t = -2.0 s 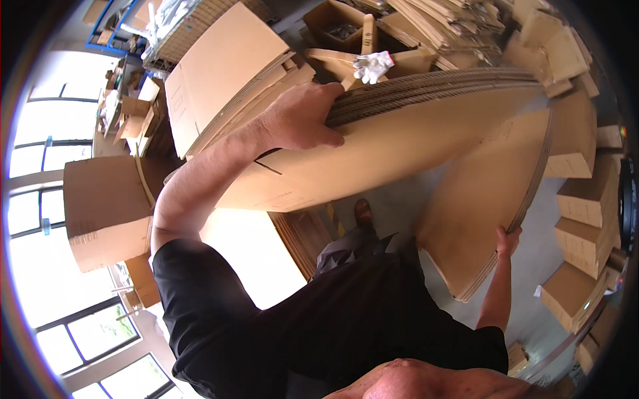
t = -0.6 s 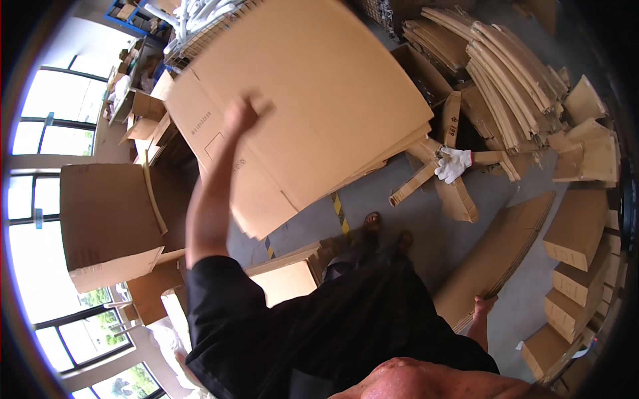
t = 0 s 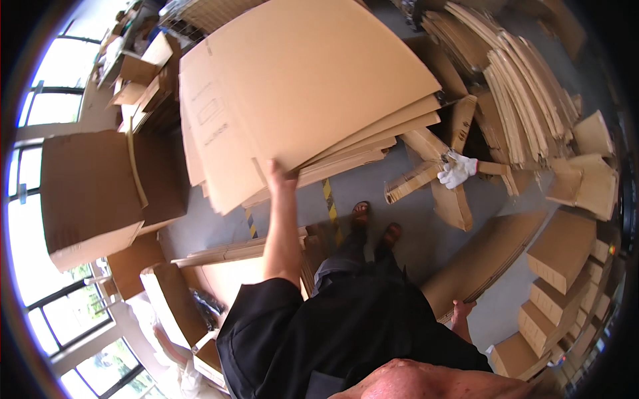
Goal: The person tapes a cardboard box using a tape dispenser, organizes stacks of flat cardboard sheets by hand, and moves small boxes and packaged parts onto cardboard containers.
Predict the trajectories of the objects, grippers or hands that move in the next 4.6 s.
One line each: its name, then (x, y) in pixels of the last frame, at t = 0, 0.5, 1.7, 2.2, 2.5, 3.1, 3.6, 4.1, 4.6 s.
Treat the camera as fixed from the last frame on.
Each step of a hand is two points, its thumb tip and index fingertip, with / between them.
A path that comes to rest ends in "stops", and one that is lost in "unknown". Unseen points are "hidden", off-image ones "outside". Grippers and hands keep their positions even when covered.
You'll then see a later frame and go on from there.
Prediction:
bundle of flat cardboard sheets: (295, 92) (281, 91) (280, 75) (280, 75) (280, 75) (280, 75) hidden hidden hidden
bundle of flat cardboard sheets: (486, 259) (486, 261) (506, 303) (515, 317) (554, 320) (302, 49) (273, 91) (276, 91) (284, 88)
left hand: (269, 158)/(277, 153) (264, 150)/(272, 162) (452, 299)/(450, 287) (504, 316)/(492, 300) (531, 284)/(533, 275) (347, 83)/(376, 72) (270, 202)/(280, 201) (246, 183)/(259, 178) (250, 180)/(264, 189)
right hand: (455, 301)/(472, 299) (455, 302)/(470, 301) (483, 356)/(494, 349) (474, 378)/(501, 369) (484, 391)/(528, 378) (430, 293)/(443, 263) (338, 177)/(335, 161) (364, 121)/(381, 116) (378, 145)/(389, 142)

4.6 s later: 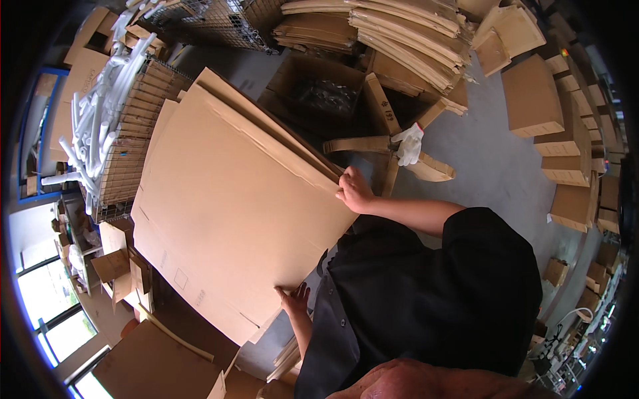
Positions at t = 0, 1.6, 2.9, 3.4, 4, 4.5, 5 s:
bundle of flat cardboard sheets: (235, 204) (220, 221) (213, 225) (213, 225) (197, 250) (201, 271) (184, 292)
left hand: (274, 289)/(289, 284) (275, 268)/(279, 263) (380, 294)/(388, 289) (316, 310)/(323, 305) (259, 329)/(257, 308) (251, 316)/(261, 299) (330, 363)/(334, 372)
right hand: (338, 193)/(344, 184) (280, 147)/(286, 143) (269, 260)/(263, 253) (274, 276)/(259, 269) (232, 318)/(220, 311) (239, 322)/(229, 317) (236, 314)/(230, 310)

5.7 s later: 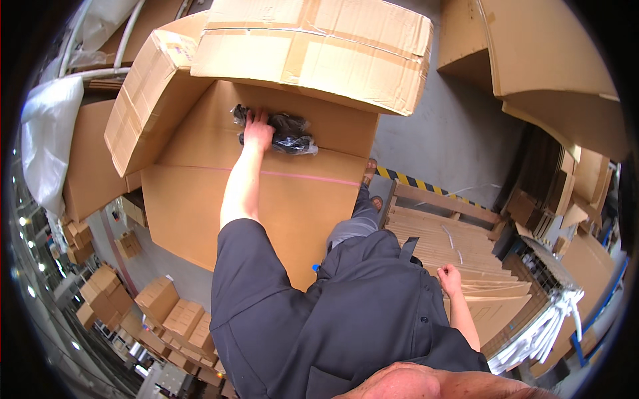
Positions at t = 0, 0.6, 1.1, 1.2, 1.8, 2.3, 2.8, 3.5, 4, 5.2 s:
plastic bags of black casters: (280, 132) (316, 166) (324, 203) (325, 209) (310, 193) (284, 67) (325, 58) (336, 69) (338, 42) (322, 64)
taped cardboard box with strap: (315, 52) (315, 52) (315, 52) (315, 52) (315, 52) (315, 52) (315, 52) (315, 52) (308, 43) (327, 73)
left hand: (269, 136)/(270, 132) (332, 180)/(318, 174) (334, 217)/(335, 214) (336, 223)/(337, 219) (321, 210)/(321, 206) (324, 85)/(309, 82) (357, 71)/(339, 57) (360, 68)/(342, 54) (379, 56)/(347, 43) (387, 168)/(394, 159)
right hand: (440, 270)/(443, 270) (445, 209)/(447, 212) (439, 146)/(444, 151) (429, 149)/(435, 154) (426, 183)/(429, 182) (450, 160)/(451, 164) (456, 161)/(458, 165) (395, 37)/(407, 24) (396, 28)/(402, 22) (431, 99)/(436, 98)

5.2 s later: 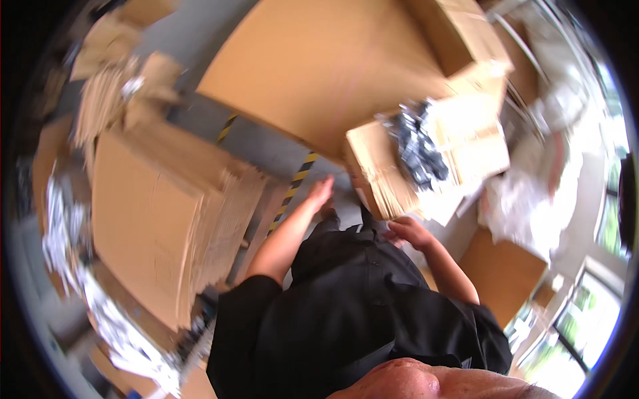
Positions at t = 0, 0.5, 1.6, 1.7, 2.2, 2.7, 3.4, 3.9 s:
taped cardboard box with strap: (429, 155) (424, 158) (388, 184) (385, 184) (389, 186) (384, 189) (328, 217) (305, 233)
left hand: (332, 175)/(333, 185) (344, 167)/(353, 169) (305, 190)/(317, 187) (304, 188)/(316, 185) (304, 192)/(315, 190) (301, 190)/(315, 186) (264, 252)/(273, 244) (258, 274)/(270, 265)
right hand: (391, 224)/(387, 230) (501, 118)/(501, 126) (479, 134)/(482, 148) (475, 136)/(482, 152) (475, 130)/(468, 139) (468, 139)/(460, 148) (379, 140)/(375, 151) (337, 152)/(339, 161)

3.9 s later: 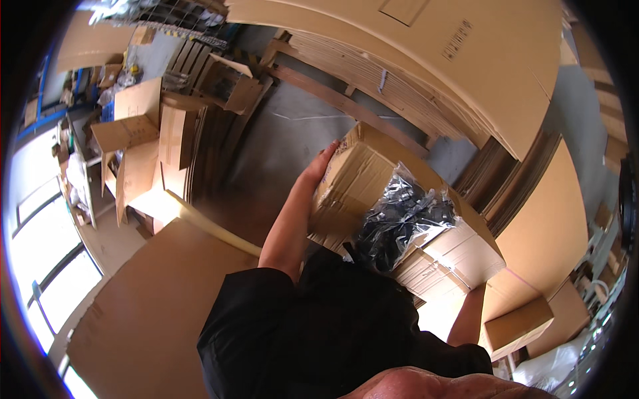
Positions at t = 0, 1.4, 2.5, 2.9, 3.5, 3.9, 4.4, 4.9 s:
plastic bags of black casters: (401, 219) (401, 219) (334, 146) outside (463, 13) (449, 2) stops
taped cardboard box with strap: (404, 219) (343, 146) stops
left hand: (336, 141)/(345, 152) (304, 135)/(288, 131) (341, 162)/(341, 139) (390, 6)/outside (456, 35)/(456, 8) (408, 233)/(411, 221) (447, 238)/(458, 226) (463, 263)/(481, 253)
right hand: (470, 250)/(456, 242) (405, 180)/(399, 190) (416, 208)/(418, 207) (420, 207)/(420, 208) (422, 261)/(418, 265) (405, 289)/(400, 294) (453, 303)/(446, 303) (488, 349)/(483, 357)

